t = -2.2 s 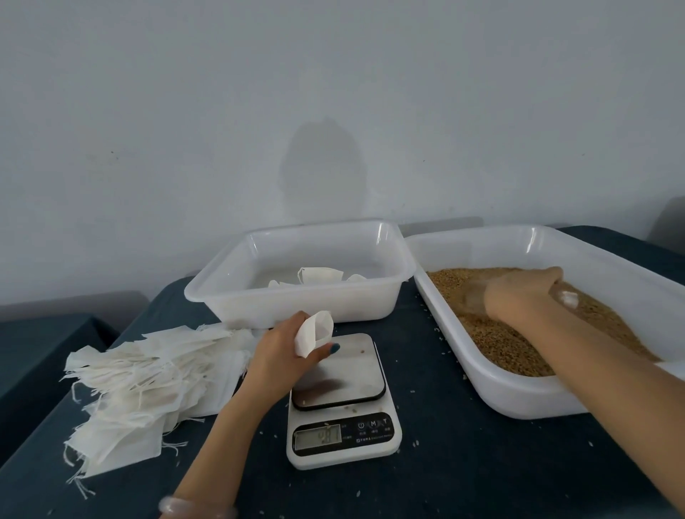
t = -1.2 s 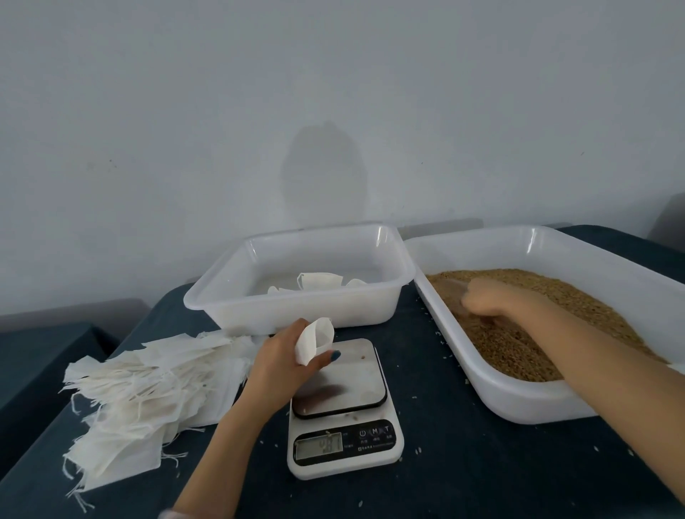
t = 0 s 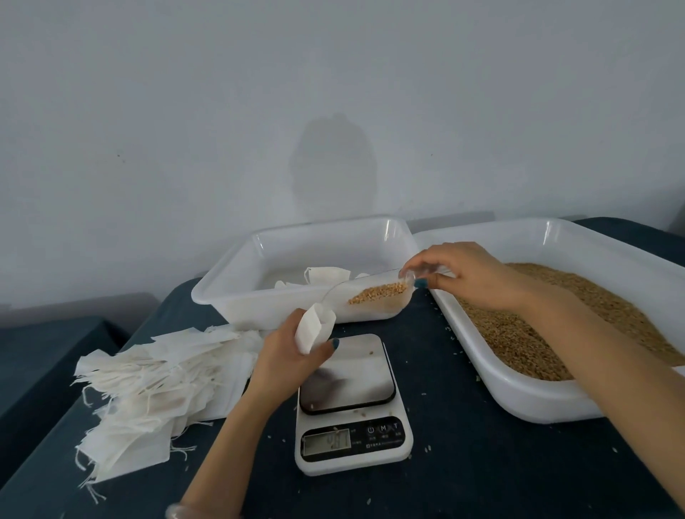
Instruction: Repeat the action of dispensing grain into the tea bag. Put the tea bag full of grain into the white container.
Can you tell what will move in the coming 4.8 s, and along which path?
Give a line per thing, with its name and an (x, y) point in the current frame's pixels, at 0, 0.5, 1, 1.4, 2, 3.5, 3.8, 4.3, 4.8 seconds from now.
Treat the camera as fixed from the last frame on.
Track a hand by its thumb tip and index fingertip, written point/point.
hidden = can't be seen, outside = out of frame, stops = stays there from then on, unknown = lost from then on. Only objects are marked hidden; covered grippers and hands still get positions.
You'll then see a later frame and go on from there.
clear plastic scoop: (394, 291) (386, 293) (374, 281) (383, 284) (463, 253) (498, 314) stops
white drawstring tea bag: (315, 330) (327, 337) (327, 338) (325, 335) (314, 340) (325, 259) (328, 274) (336, 281) (345, 343)
left hand: (335, 340)/(320, 324) (347, 347)/(328, 326) (352, 344)/(335, 328) (348, 336)/(337, 327) (326, 314)/(342, 327) (326, 235)/(328, 241) (325, 266)/(326, 272) (321, 248)/(326, 253) (324, 318)/(330, 313)
right hand: (410, 277)/(397, 275) (398, 275)/(383, 264) (387, 260)/(370, 248) (399, 268)/(385, 256) (481, 258)/(484, 263) (394, 321)/(396, 335) stops

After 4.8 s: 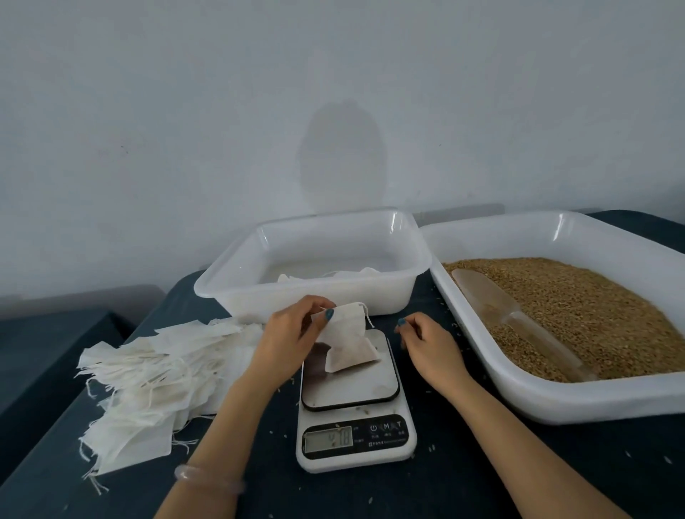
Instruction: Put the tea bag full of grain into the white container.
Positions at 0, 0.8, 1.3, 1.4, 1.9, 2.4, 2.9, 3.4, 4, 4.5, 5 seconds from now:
white drawstring tea bag: (348, 338) (347, 339) (335, 239) (335, 226) hidden hidden hidden hidden hidden hidden hidden
white drawstring tea bag: hidden hidden hidden hidden hidden hidden hidden (348, 338) (356, 350) (356, 340) (346, 340)
left hand: (327, 313)/(333, 308) (340, 317)/(342, 305) (332, 205)/(337, 203) (334, 205)/(338, 204) (315, 248)/(317, 254) (227, 343)/(208, 333) (218, 314)/(215, 328) (351, 322)/(344, 332) (356, 338)/(348, 332) (347, 325)/(346, 327) (339, 316)/(343, 322)
right hand: (400, 322)/(395, 331) (398, 321)/(394, 330) (399, 322)/(395, 332) (399, 322)/(395, 332) (399, 323)/(395, 333) (396, 323)/(394, 335) (396, 323)/(393, 333) (388, 308)/(374, 316) (373, 325)/(396, 326) (365, 337)/(370, 325) (366, 329)/(365, 326)

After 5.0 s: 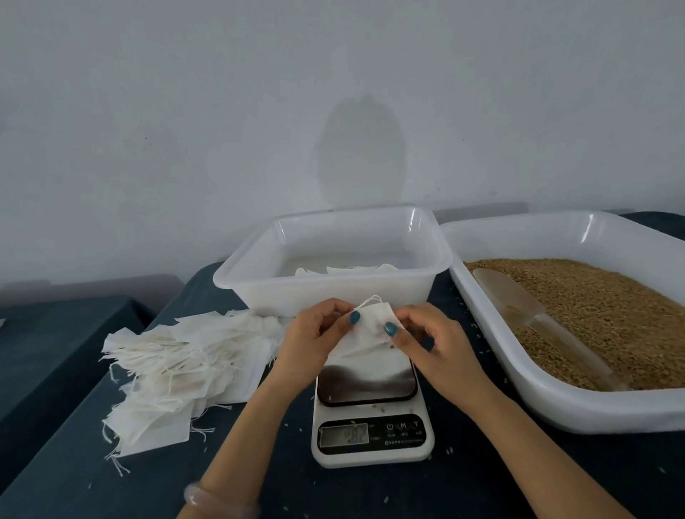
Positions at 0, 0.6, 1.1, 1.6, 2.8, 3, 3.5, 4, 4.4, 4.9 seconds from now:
clear plastic scoop: (532, 312) (532, 312) (532, 312) (527, 316) (510, 289) (514, 283) (528, 263) (464, 245) (432, 289) (425, 294)
white drawstring tea bag: (364, 336) (369, 332) (353, 323) (354, 326) (351, 325) (350, 325) (348, 323) (344, 320) (342, 321) (350, 334)
left hand: (357, 312)/(361, 318) (384, 346)/(370, 318) (367, 334)/(357, 311) (367, 337)/(353, 317) (365, 338)/(353, 322) (363, 335)/(351, 322) (362, 333)/(349, 322) (362, 329)/(347, 317) (358, 334)/(345, 320) (365, 344)/(354, 320)
right hand: (385, 326)/(383, 323) (376, 332)/(377, 320) (408, 286)/(402, 264) (538, 319)/(546, 315) (499, 294)/(500, 301) (507, 283)/(510, 293) (512, 270)/(530, 284) (486, 257)/(479, 257) (471, 288)/(450, 273) (464, 272)/(428, 264)

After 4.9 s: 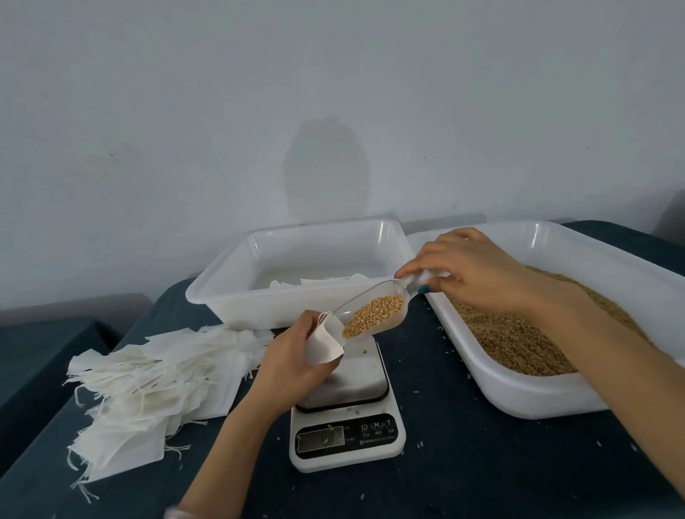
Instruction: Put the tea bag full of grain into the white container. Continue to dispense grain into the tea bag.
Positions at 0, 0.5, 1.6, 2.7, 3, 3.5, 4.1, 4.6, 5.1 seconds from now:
clear plastic scoop: (392, 300) (382, 286) (385, 275) (475, 307) (493, 310) stops
white drawstring tea bag: (324, 341) (326, 342) (319, 343) (340, 341) (327, 353) (327, 354) (338, 354) (365, 309) (250, 262)
left hand: (339, 350)/(328, 328) (345, 349)/(329, 326) (339, 335)/(330, 321) (322, 312)/(330, 317) (297, 308)/(312, 312) (288, 314)/(289, 333) (332, 330)/(332, 332) (357, 283)/(359, 285) (230, 247)/(244, 246)
right hand: (427, 278)/(394, 272) (405, 268)/(378, 257) (417, 254)/(394, 246) (458, 278)/(464, 256) (373, 304)/(360, 290) (392, 323)/(391, 329) (397, 320)/(393, 327) (409, 317)/(401, 321) (405, 317)/(397, 322)

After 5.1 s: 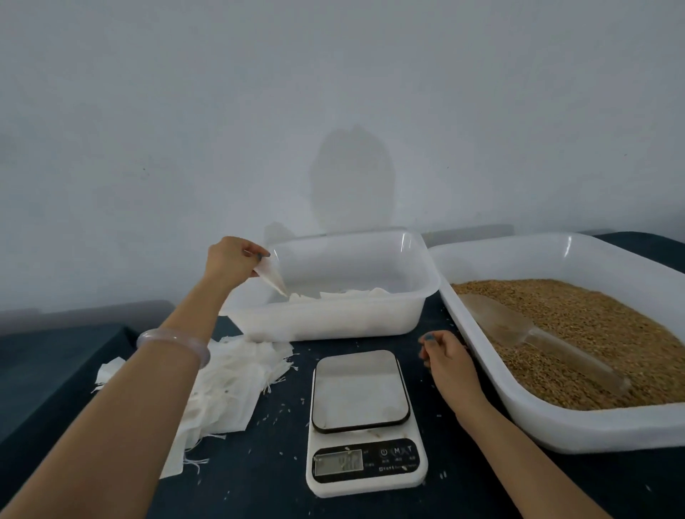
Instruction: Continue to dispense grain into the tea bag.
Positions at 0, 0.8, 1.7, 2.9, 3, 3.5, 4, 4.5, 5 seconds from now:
white drawstring tea bag: (271, 275) hidden (246, 304) stops
white drawstring tea bag: hidden hidden (262, 344) (364, 370) (365, 369) (360, 358) (356, 361) (354, 370) (348, 363)
left hand: (251, 259)/(265, 259) (192, 309)/(191, 312) (252, 334)/(255, 330) (363, 357)/(358, 360) (361, 355)/(358, 360) (349, 339)/(352, 361) (370, 374)/(360, 353) (373, 388)/(365, 365) (365, 375)/(345, 364)
right hand: (427, 335)/(418, 340) (421, 337)/(414, 344) (419, 337)/(412, 341) (377, 357)/(397, 350) (377, 358)/(389, 348) (372, 369)/(376, 354) (369, 362)/(366, 357) (368, 370)/(354, 367) (378, 341)/(368, 333)

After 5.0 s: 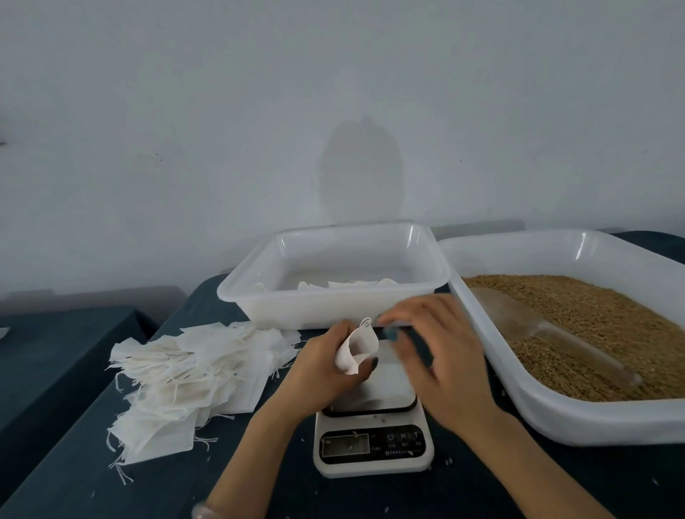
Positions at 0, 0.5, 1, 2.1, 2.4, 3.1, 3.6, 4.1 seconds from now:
clear plastic scoop: (531, 324) (537, 324) (530, 314) (534, 291) (505, 264) (433, 317) (415, 314) (406, 300)
white drawstring tea bag: (356, 349) (350, 343) (350, 344) (349, 340) (345, 337) (347, 337) (353, 347) (352, 346)
left hand: (373, 361)/(354, 350) (367, 352)/(345, 344) (368, 354)/(348, 345) (366, 350)/(348, 342) (363, 344)/(347, 338) (359, 347)/(339, 343) (371, 357)/(353, 337) (377, 351)/(356, 335)
right hand: (389, 327)/(379, 319) (552, 327)/(562, 324) (528, 312)/(541, 317) (530, 296)/(545, 302) (516, 270)/(525, 280) (457, 318)/(439, 303) (436, 291)/(416, 284) (427, 272)/(404, 266)

